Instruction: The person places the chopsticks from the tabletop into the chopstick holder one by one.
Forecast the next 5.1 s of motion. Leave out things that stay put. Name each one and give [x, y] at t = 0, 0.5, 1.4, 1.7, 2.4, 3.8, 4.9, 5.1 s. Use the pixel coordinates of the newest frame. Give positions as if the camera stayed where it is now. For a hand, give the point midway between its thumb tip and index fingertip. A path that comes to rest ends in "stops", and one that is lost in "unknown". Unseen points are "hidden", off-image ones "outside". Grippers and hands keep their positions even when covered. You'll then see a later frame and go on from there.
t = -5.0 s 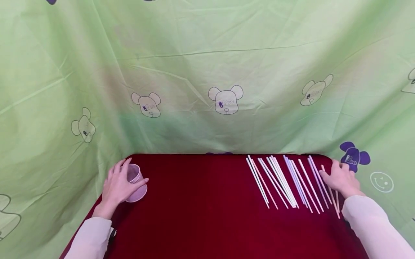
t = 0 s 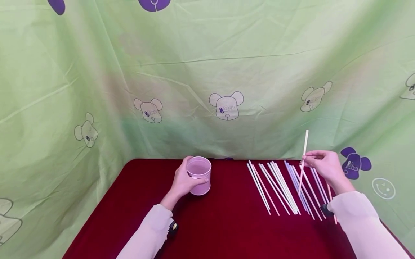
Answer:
pink metal chopstick holder: [199, 176] [209, 178] [217, 181] [216, 180] [216, 181] [226, 181] stops
peach-pink chopstick: [303, 163] [290, 156] [257, 142] [246, 140] [233, 143] [236, 154] [234, 160] [233, 161]
left hand: [204, 169] [214, 171] [222, 175] [222, 176] [222, 176] [232, 176] [235, 179] [235, 179]
right hand: [309, 157] [297, 151] [262, 138] [251, 135] [238, 140] [240, 154] [238, 163] [237, 165]

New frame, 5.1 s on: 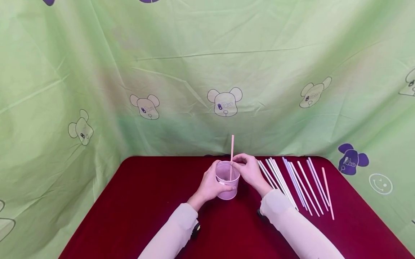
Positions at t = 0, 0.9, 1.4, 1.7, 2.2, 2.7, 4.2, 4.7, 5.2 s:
right hand: [236, 162] [258, 148] [281, 153] [292, 158] [314, 165] [329, 174] unknown

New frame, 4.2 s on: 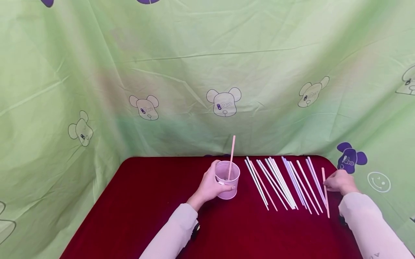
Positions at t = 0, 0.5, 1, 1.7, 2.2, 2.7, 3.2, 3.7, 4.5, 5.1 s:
peach-pink chopstick: hidden hidden [322, 188] [298, 165] [280, 153] [264, 140] [246, 143] [240, 153] [232, 157] [230, 158]

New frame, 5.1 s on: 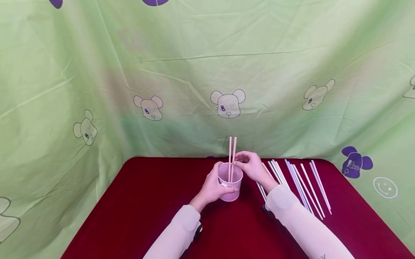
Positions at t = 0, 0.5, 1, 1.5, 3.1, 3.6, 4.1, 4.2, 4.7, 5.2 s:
pale lavender chopstick: [322, 184] [322, 184] [322, 184] hidden hidden hidden [325, 181] [323, 176] [305, 160] [284, 145]
right hand: [238, 161] [251, 160] [277, 161] [301, 168] unknown

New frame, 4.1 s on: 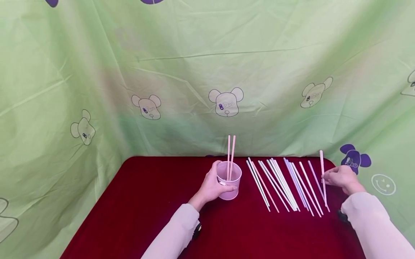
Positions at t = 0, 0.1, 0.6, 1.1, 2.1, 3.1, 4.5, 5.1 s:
pale lavender chopstick: [324, 178] [321, 174] [303, 158] [281, 143] [245, 141] [238, 152] [231, 157] [231, 157]
right hand: [331, 176] [329, 173] [309, 157] [286, 145] [250, 144] [241, 159] [246, 159] [270, 155]

